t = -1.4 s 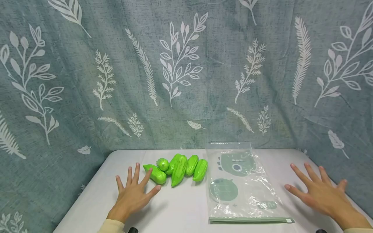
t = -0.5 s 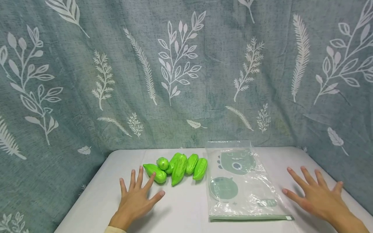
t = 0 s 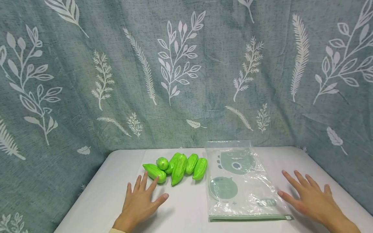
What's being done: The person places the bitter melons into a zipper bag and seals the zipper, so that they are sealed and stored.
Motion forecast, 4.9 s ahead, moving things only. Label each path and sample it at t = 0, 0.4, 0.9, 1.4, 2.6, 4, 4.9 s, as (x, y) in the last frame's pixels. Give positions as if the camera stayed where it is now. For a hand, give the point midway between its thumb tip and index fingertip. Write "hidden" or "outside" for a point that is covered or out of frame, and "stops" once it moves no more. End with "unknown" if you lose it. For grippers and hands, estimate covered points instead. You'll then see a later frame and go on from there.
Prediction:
clear zipper bag with green print: (241, 181) (241, 181) (241, 181) (241, 181) (240, 180) (237, 178) (236, 174)
left hand: (168, 182) (172, 187) (185, 191) (204, 196) (214, 203) (226, 213) (233, 223)
right hand: (282, 178) (277, 185) (271, 189) (265, 195) (264, 212) (260, 198) (260, 194)

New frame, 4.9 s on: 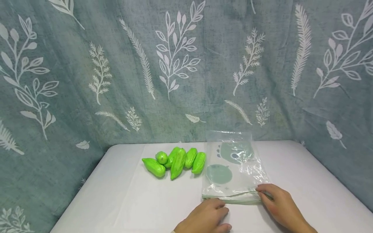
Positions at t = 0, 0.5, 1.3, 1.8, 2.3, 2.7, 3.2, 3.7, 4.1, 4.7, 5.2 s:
left hand: (231, 217) (242, 219) (243, 214) stops
right hand: (258, 189) (257, 188) (253, 193) (254, 186) (260, 180) (262, 181) (268, 194) (265, 196) (262, 188) (262, 184) (266, 189)

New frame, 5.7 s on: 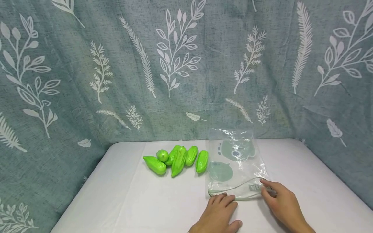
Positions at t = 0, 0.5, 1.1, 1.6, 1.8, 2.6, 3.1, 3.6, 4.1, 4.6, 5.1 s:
left hand: (242, 209) (242, 209) (239, 200) (233, 190) (233, 189) (237, 198) (228, 192) (216, 182) (197, 178) (188, 174) (174, 170)

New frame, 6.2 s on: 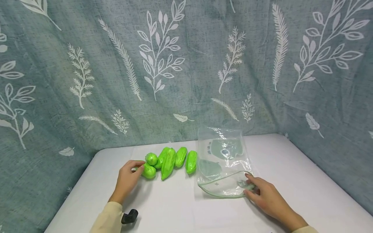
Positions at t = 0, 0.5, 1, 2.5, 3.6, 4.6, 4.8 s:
green bitter melon: (145, 170) (145, 170) (146, 170) (144, 171) (143, 174) (143, 179) (143, 179)
left hand: (150, 162) (149, 162) (150, 164) (149, 167) (147, 171) (147, 175) (147, 175)

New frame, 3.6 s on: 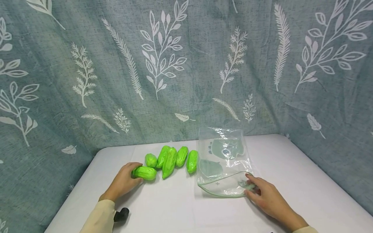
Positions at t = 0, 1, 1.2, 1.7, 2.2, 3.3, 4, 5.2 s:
green bitter melon: (145, 173) (144, 178) (144, 178) (145, 179) (149, 178) (155, 179) (161, 183) (173, 187)
left hand: (148, 169) (148, 174) (149, 174) (150, 175) (153, 174) (160, 175) (166, 176) (177, 181)

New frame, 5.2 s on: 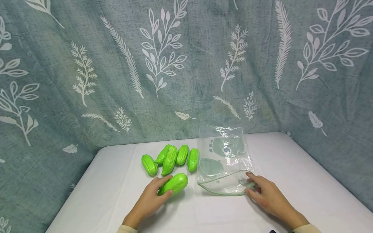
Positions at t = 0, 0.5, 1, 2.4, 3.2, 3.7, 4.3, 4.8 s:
green bitter melon: (174, 185) (180, 187) (185, 189) (207, 197) (211, 195) (215, 195) (218, 195) (220, 193)
left hand: (178, 180) (182, 182) (187, 184) (209, 191) (211, 192) (214, 193) (218, 193) (220, 192)

